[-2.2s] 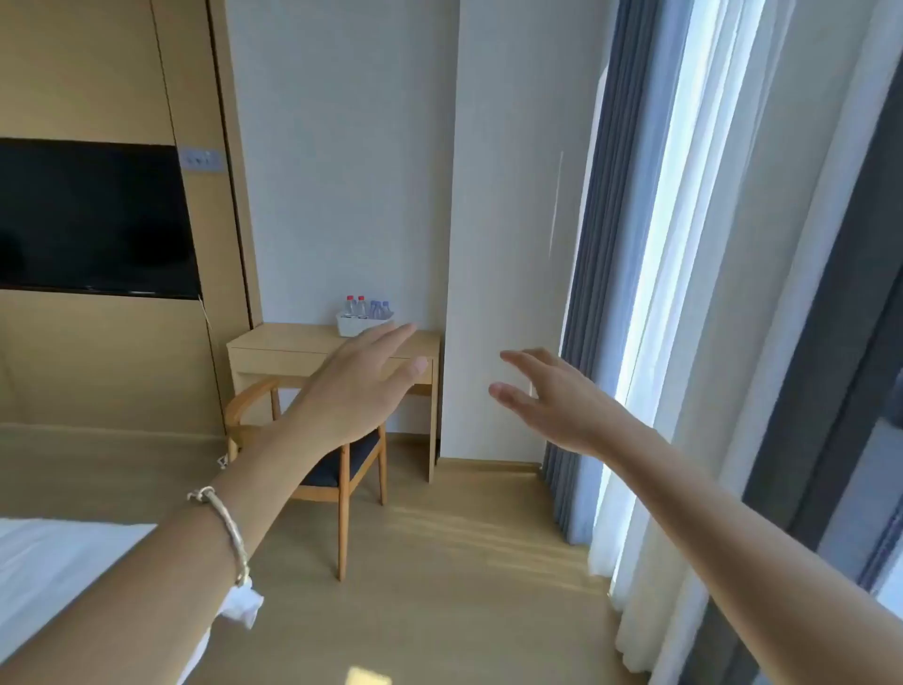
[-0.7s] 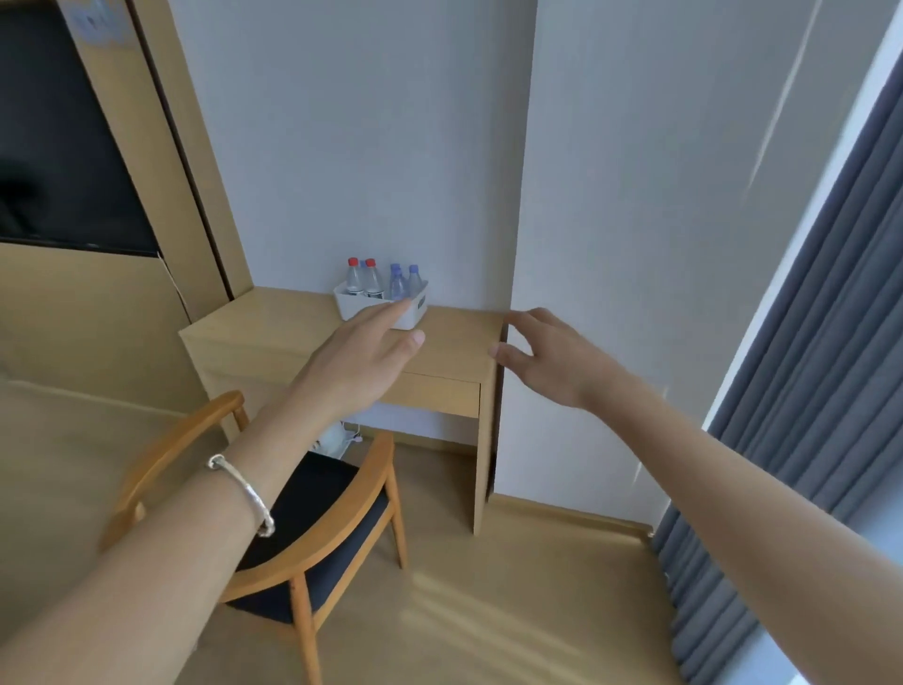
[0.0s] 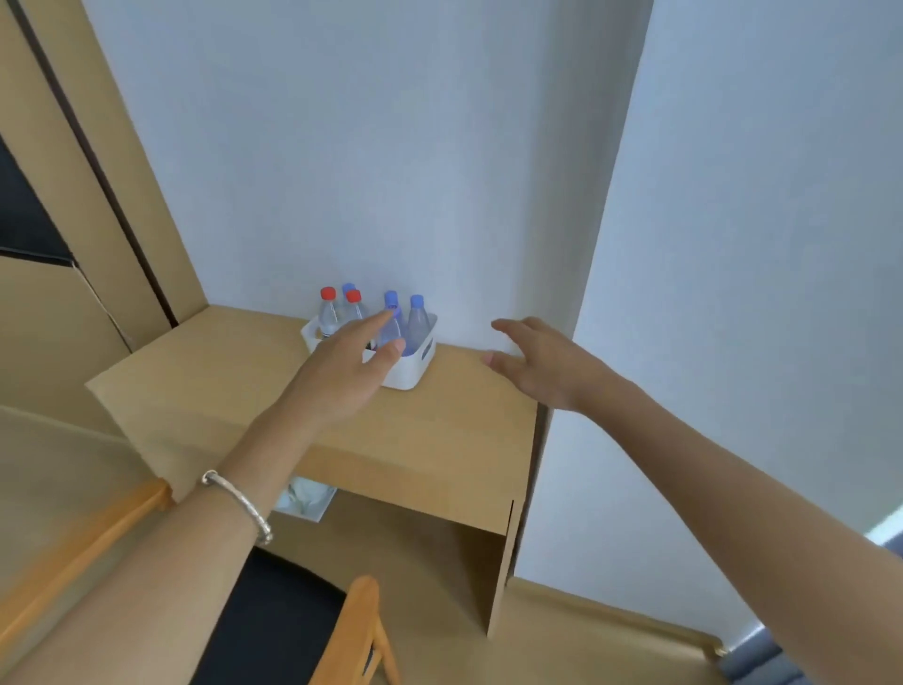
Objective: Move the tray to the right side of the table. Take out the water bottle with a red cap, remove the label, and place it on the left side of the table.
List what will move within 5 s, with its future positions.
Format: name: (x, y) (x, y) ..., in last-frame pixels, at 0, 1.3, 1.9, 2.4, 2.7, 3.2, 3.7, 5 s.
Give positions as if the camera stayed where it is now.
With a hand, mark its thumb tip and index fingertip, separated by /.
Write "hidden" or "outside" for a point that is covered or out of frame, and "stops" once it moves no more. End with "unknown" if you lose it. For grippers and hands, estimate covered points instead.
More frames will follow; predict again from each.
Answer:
white plastic tray: (381, 357) (377, 354) (424, 360) (453, 363) (450, 361) (436, 367) stops
clear bottle with red cap: (330, 314) (335, 337) (378, 344) (413, 356) (408, 341) (359, 323) (374, 324) (303, 301)
clear bottle with red cap: (354, 309) (366, 345) (415, 355) (458, 371) (448, 364) (437, 342) stops
red and white bottle label: hidden (337, 350) (372, 359) (401, 361) (403, 363) (378, 346) (393, 348) (314, 320)
red and white bottle label: hidden (367, 368) (403, 373) (441, 379) (432, 376) (421, 353) stops
left hand: (398, 334)/(395, 303) (312, 323)/(317, 323) (359, 328)/(361, 336) (381, 334)/(388, 342) (391, 318)/(379, 319) (382, 340)/(402, 319) (402, 338)/(409, 312) (320, 285)/(318, 266)
right hand: (484, 350)/(491, 317) (433, 317)/(431, 320) (479, 325)/(474, 331) (510, 330)/(508, 336) (508, 329)/(508, 336) (496, 309)/(491, 313) (397, 296)/(407, 303) (311, 312)/(323, 292)

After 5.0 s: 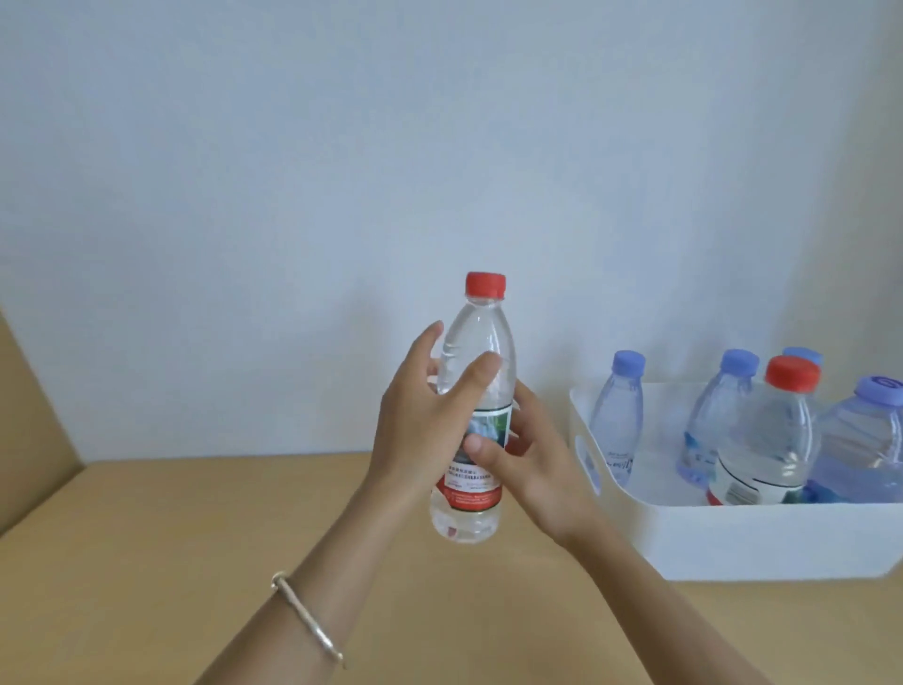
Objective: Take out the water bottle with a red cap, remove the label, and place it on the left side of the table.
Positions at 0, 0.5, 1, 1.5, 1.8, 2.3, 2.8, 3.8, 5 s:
clear bottle with red cap: (474, 410) (472, 472) (471, 469) (472, 472) (475, 471) (477, 473) (475, 474) (478, 470) (463, 480)
red and white bottle label: (476, 459) (472, 522) (472, 528) (472, 530) (473, 529) (477, 533) (476, 533) (476, 528) (464, 542)
left hand: (496, 355)/(448, 312) (470, 489)/(452, 429) (450, 502)/(441, 482) (430, 491)/(435, 507) (413, 488)/(427, 504) (453, 523)/(447, 533) (437, 514)/(441, 530) (431, 509)/(441, 524) (423, 496)/(414, 466)
right hand: (461, 438)/(471, 377) (461, 507)/(464, 445) (464, 529)/(467, 470) (443, 552)/(463, 482) (449, 546)/(463, 478) (455, 544)/(467, 484) (454, 545)/(468, 492) (458, 543)/(469, 484) (443, 577)/(460, 488)

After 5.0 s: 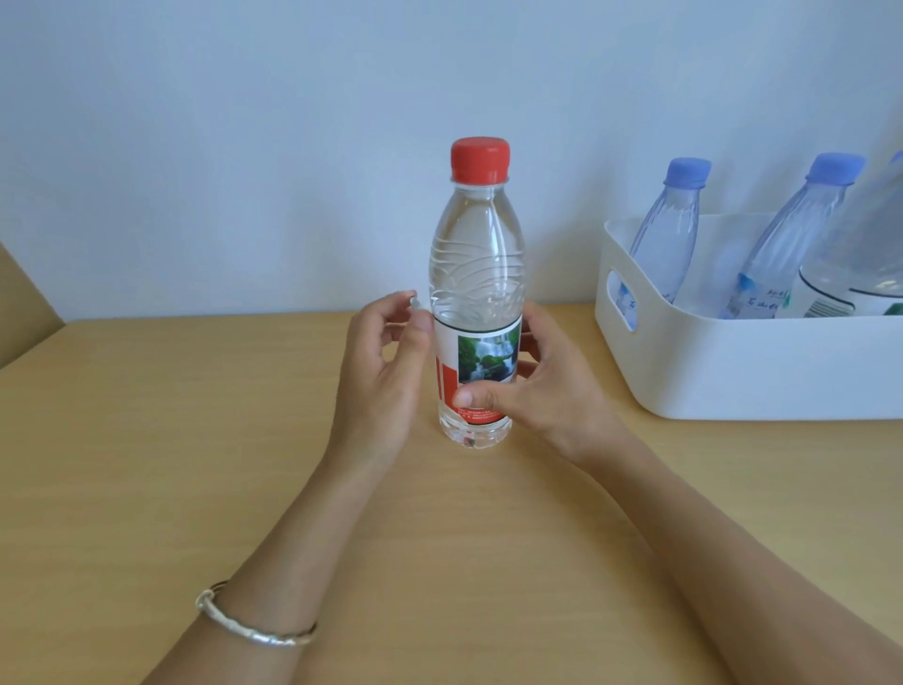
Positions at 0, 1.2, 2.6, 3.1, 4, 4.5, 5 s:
clear bottle with red cap: (477, 297) (424, 284) (405, 289) (472, 296) (481, 299) stops
red and white bottle label: (477, 367) (487, 357) (513, 374) (535, 344) (687, 242) (717, 300) hidden
left hand: (427, 309)/(417, 287) (440, 360)/(437, 302) (451, 340)/(407, 300) (510, 368)/(478, 305) (526, 373)/(489, 310) (527, 374)/(486, 303) (529, 384)/(469, 290)
right hand: (452, 403)/(473, 309) (500, 350)/(507, 339) (523, 315)/(518, 311) (521, 271)/(512, 281) (674, 280)/(694, 294) (677, 218)/(716, 267) (439, 311)/(495, 215)

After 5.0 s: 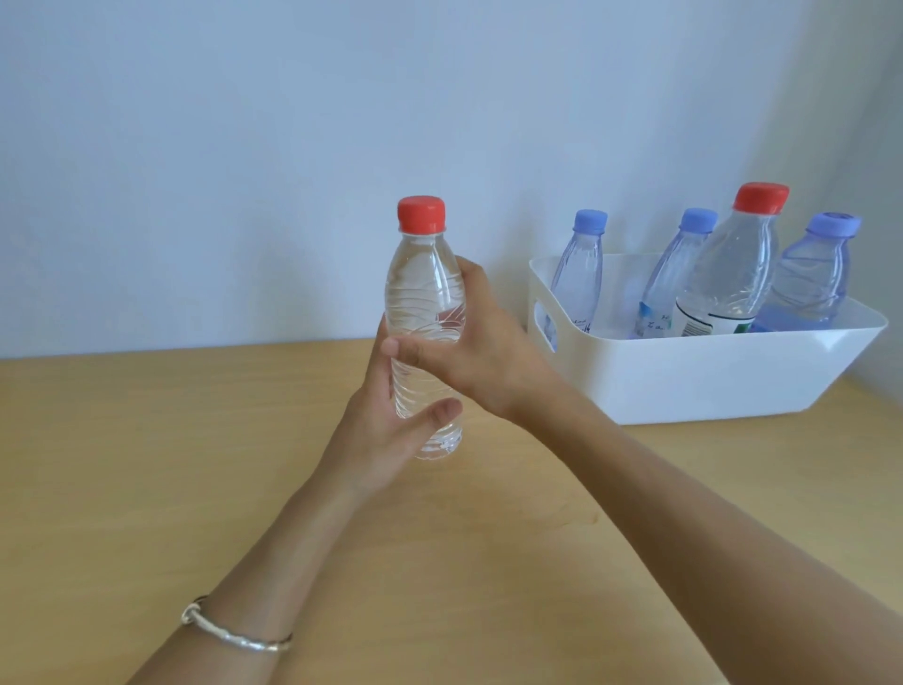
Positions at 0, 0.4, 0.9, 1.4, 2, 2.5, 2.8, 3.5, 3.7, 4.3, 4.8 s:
clear bottle with red cap: (425, 328) (429, 327) (415, 318) (377, 279) (378, 265) stops
clear bottle with red cap: (729, 271) (729, 271) (729, 271) (729, 271) (729, 271) (729, 271) (729, 271) (742, 234) (724, 174) (454, 330) (424, 337)
red and white bottle label: (710, 323) (710, 323) (710, 323) (710, 323) (710, 323) (710, 323) (708, 320) (704, 311) (689, 255) (450, 386) (427, 391)
left hand: (466, 400)/(413, 321) (473, 396)/(407, 326) (447, 388)/(425, 342) (397, 336)/(380, 300) (394, 320)/(377, 287) (493, 275)/(463, 232) (662, 288)/(662, 275) (774, 246)/(738, 188) (768, 166)/(704, 85) (487, 333)/(472, 279) (448, 370)/(397, 295)
right hand: (387, 339)/(433, 257) (396, 339)/(438, 257) (381, 334)/(425, 261) (351, 294)/(381, 252) (354, 277)/(387, 242) (460, 222)/(475, 183) (660, 201)/(646, 161) (763, 143)/(763, 163) (778, 11)/(770, 14) (442, 196)/(443, 209) (435, 327)/(402, 335)

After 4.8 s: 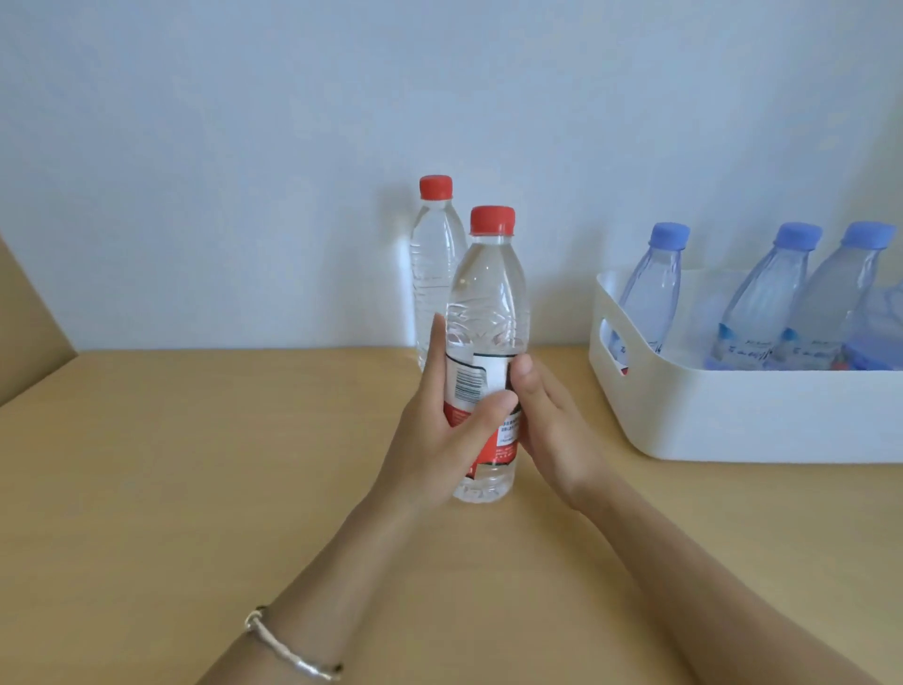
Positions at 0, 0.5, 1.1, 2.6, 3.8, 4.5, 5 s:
clear bottle with red cap: (485, 356) (491, 347) (491, 349) (509, 375) (490, 372) (460, 381) (401, 360)
red and white bottle label: (483, 410) (482, 402) (482, 409) (504, 407) (500, 420) (467, 424) (468, 400)
left hand: (512, 395)/(459, 311) (496, 391)/(456, 367) (455, 374)/(452, 388) (397, 384)/(402, 363) (500, 393)/(479, 370) (479, 395)/(479, 374) (452, 375)/(413, 329)
right hand: (502, 349)/(463, 353) (506, 378)/(479, 364) (500, 384)/(478, 358) (546, 357)/(494, 384) (535, 366)/(483, 382) (504, 389)/(491, 381) (532, 377)/(534, 366)

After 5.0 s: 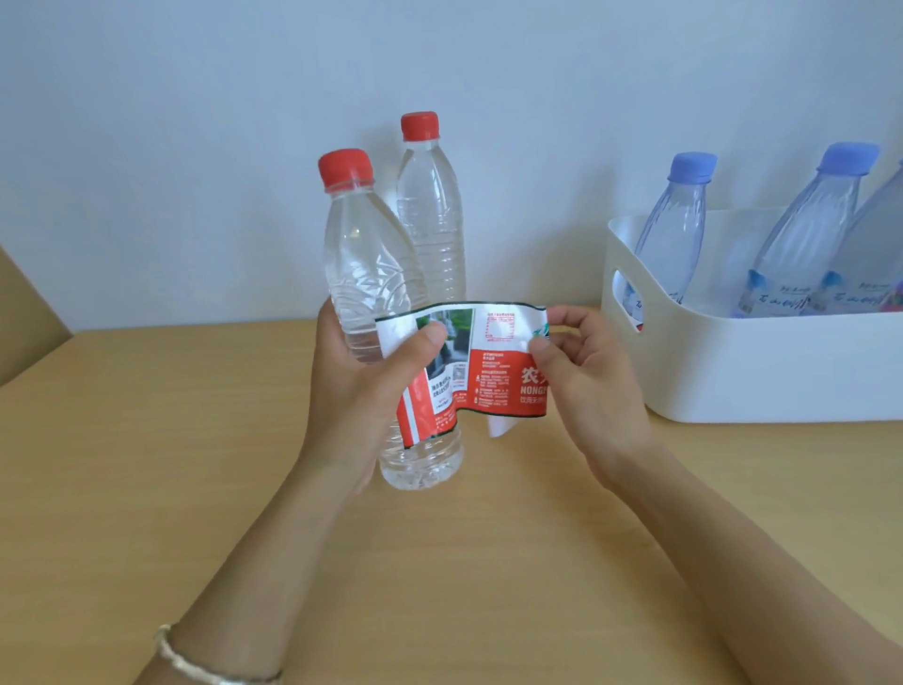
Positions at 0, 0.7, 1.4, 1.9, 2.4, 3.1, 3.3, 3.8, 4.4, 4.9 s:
clear bottle with red cap: (385, 322) (429, 322) (346, 310) (440, 314) (450, 331) (443, 333) (442, 333) (444, 330) (460, 323) (502, 236)
red and white bottle label: (466, 364) (496, 375) (542, 322) (517, 366) (512, 400) (682, 198) (727, 170) (666, 269) (656, 286) (656, 286)
left hand: (440, 335)/(396, 286) (464, 366)/(437, 295) (422, 318)/(317, 242) (492, 372)/(439, 291) (498, 384)/(458, 306) (499, 383)/(446, 290) (495, 384)/(446, 293) (499, 384)/(446, 289) (525, 408)/(403, 259) (482, 399)/(456, 327)
right hand: (535, 335)/(536, 322) (539, 334)/(520, 338) (602, 313)/(585, 323) (522, 334)/(507, 338) (491, 355)/(467, 359) (683, 125)/(686, 146) (760, 95)/(740, 114) (668, 288)/(726, 316) (411, 380)/(448, 277) (456, 259)/(521, 209)

